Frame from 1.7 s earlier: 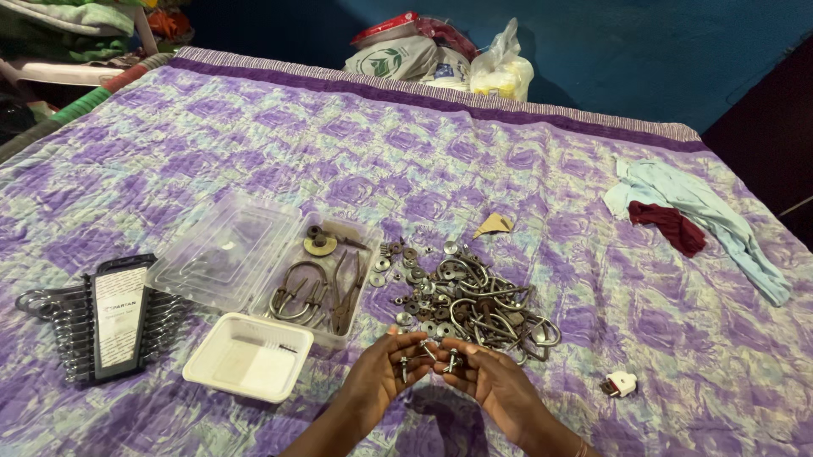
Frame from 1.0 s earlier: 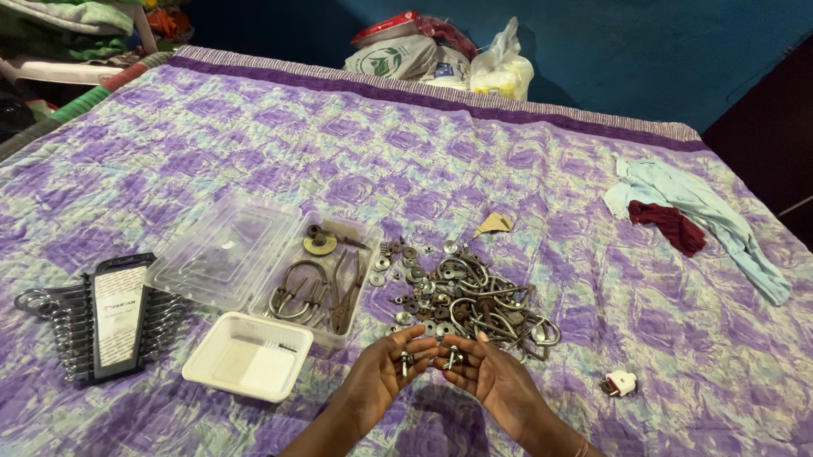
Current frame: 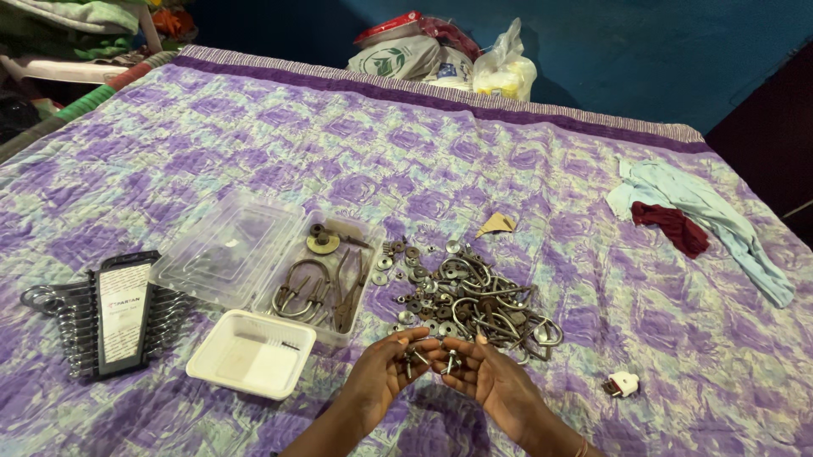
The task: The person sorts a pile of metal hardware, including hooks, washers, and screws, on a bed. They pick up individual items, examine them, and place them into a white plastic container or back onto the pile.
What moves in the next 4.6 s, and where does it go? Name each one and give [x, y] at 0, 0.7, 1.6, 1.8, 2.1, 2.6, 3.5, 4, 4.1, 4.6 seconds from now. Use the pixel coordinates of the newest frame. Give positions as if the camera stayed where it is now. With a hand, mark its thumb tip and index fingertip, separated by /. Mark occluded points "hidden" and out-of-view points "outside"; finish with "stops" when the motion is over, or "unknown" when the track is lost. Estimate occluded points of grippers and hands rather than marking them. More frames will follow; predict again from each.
handful of small silver bolts: [429, 361] [437, 373] [449, 377] [456, 381] [465, 390] hidden hidden hidden hidden hidden
left hand: [400, 340]/[425, 333] [409, 332]/[440, 328] [386, 318]/[415, 313] [385, 318]/[414, 314] [392, 321]/[415, 323] [402, 331]/[416, 331] [423, 399]/[421, 363] [436, 405]/[429, 375] [432, 395]/[420, 386] [389, 385]/[388, 376]
right hand: [481, 334]/[442, 345] [470, 350]/[442, 361] [476, 341]/[440, 361] [473, 346]/[447, 364] [454, 398]/[449, 395] [641, 333]/[651, 337] [414, 317]/[424, 283] [435, 340]/[420, 316] [433, 343]/[419, 324] [419, 319]/[413, 304]

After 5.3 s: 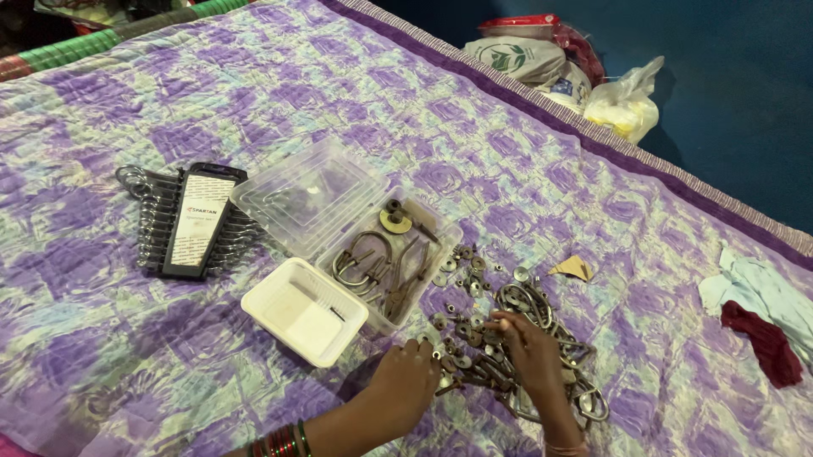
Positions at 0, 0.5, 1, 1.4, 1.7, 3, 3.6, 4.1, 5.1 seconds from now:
short bolt with silver washer: [490, 325] [456, 323] [467, 324] [434, 324] [335, 310] stops
left hand: [424, 385]/[423, 371] [415, 392]/[419, 371] [407, 407]/[415, 377] [421, 397]/[418, 376] [428, 393]/[436, 377] [423, 410]/[420, 371] stops
right hand: [503, 325]/[496, 317] [457, 331]/[459, 315] [467, 328]/[476, 322] [430, 331]/[431, 319] [341, 328]/[337, 316] [500, 329]/[498, 307] [523, 319]/[524, 308] [511, 323]/[520, 304] [527, 321]/[533, 315]

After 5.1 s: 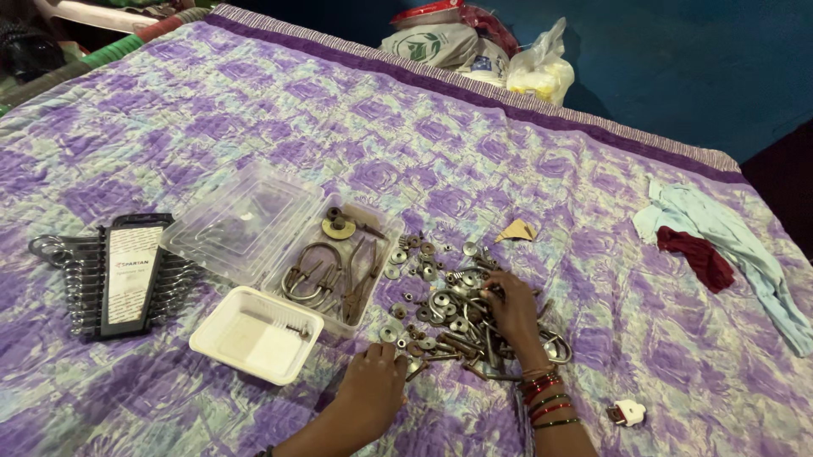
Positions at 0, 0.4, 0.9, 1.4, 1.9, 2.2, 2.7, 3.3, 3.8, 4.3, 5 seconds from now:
dark rusty bolt: hidden hidden hidden hidden hidden hidden hidden [497, 285] [429, 243] [369, 230] [377, 235]
left hand: [402, 399]/[395, 363] [403, 398]/[396, 361] [403, 399]/[396, 359] [403, 402]/[394, 361] [403, 400]/[394, 360] [403, 399]/[396, 359] [403, 398]/[396, 359] [404, 400]/[397, 362] [403, 398]/[395, 364] [407, 382]/[400, 366] [400, 392]/[395, 363]
right hand: [483, 292]/[488, 286] [538, 293]/[536, 283] [541, 293]/[538, 281] [535, 285]/[531, 278] [497, 289]/[500, 285] [484, 303]/[490, 296] [500, 298]/[506, 294] [491, 288]/[490, 274] [435, 253]/[435, 238] [383, 229]/[382, 226] [419, 219]/[415, 219]

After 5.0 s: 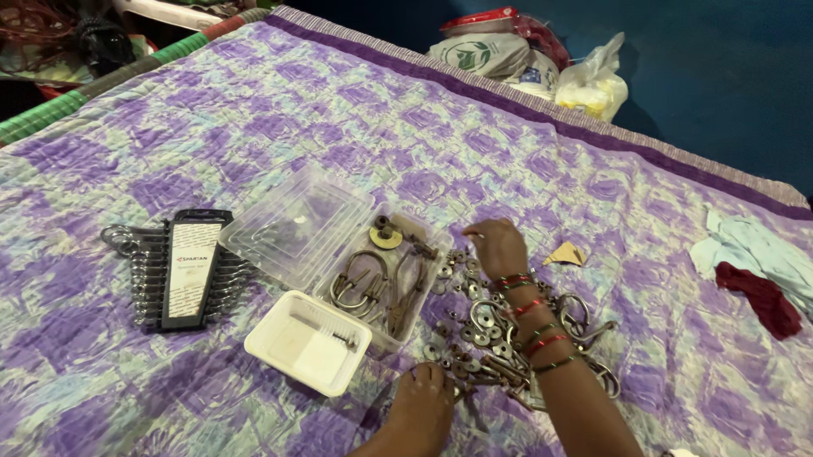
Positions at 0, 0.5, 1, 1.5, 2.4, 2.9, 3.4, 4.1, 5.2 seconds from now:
rusty brown bolt with nut: hidden hidden [525, 341] [508, 290] [421, 252] [427, 258] stops
left hand: [439, 412]/[435, 381] [440, 404]/[437, 383] [446, 423]/[440, 381] [439, 405]/[436, 383] [446, 408]/[438, 387] [438, 417]/[434, 385] [439, 412]/[436, 384] [442, 416]/[436, 382] [477, 382]/[480, 369]
right hand: [469, 236]/[464, 236] [546, 326]/[541, 317] [522, 349]/[519, 333] [518, 305]/[510, 288] [429, 249]/[424, 255] [454, 242]/[449, 241] [570, 307]/[562, 295] [575, 349]/[579, 347] [464, 428]/[462, 422]

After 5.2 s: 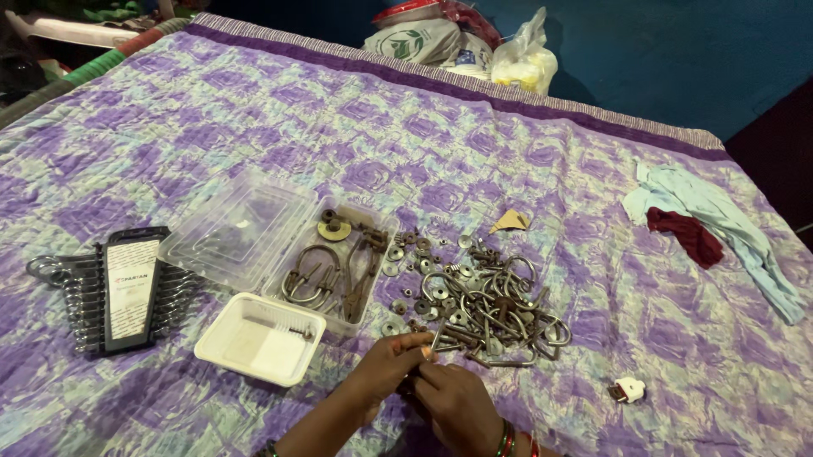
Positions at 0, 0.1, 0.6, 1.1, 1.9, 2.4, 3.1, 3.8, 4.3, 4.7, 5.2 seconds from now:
long metal J-hook bolt: [431, 348] [430, 345] [424, 347] [442, 352] [452, 348] [453, 348] [452, 356] [452, 349] stops
small metal nut: hidden hidden [481, 321] [471, 315] [477, 323] [478, 324] [472, 337] [479, 326] stops
left hand: [428, 350]/[433, 338] [429, 351]/[435, 339] [417, 320]/[429, 332] [424, 325]/[447, 345] [439, 364]/[448, 355] [440, 363]/[448, 353] [442, 368]/[451, 360] [439, 366]/[447, 356] stops
right hand: [418, 394]/[414, 388] [416, 400]/[412, 390] [485, 329]/[480, 320] [477, 330]/[467, 309] [487, 330]/[467, 315] [483, 332]/[471, 327] [480, 334]/[470, 337] [480, 329]/[476, 340] [480, 331]/[474, 333] [478, 329]/[474, 344] [477, 328]/[470, 341]

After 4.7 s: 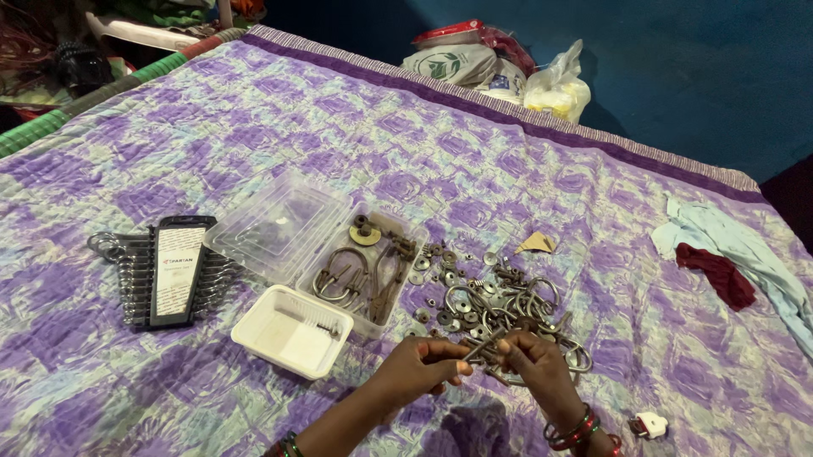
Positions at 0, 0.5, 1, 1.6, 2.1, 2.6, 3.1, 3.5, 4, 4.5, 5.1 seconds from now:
right hand: [503, 342]/[497, 356] [503, 341]/[494, 353] [502, 347]/[494, 346] [507, 348]/[487, 346] [501, 349]/[486, 346] [499, 345]/[489, 354] [500, 342]/[493, 361] [495, 347]/[488, 361] [501, 344]/[492, 360] [499, 349]/[488, 351] [500, 351]/[486, 340]

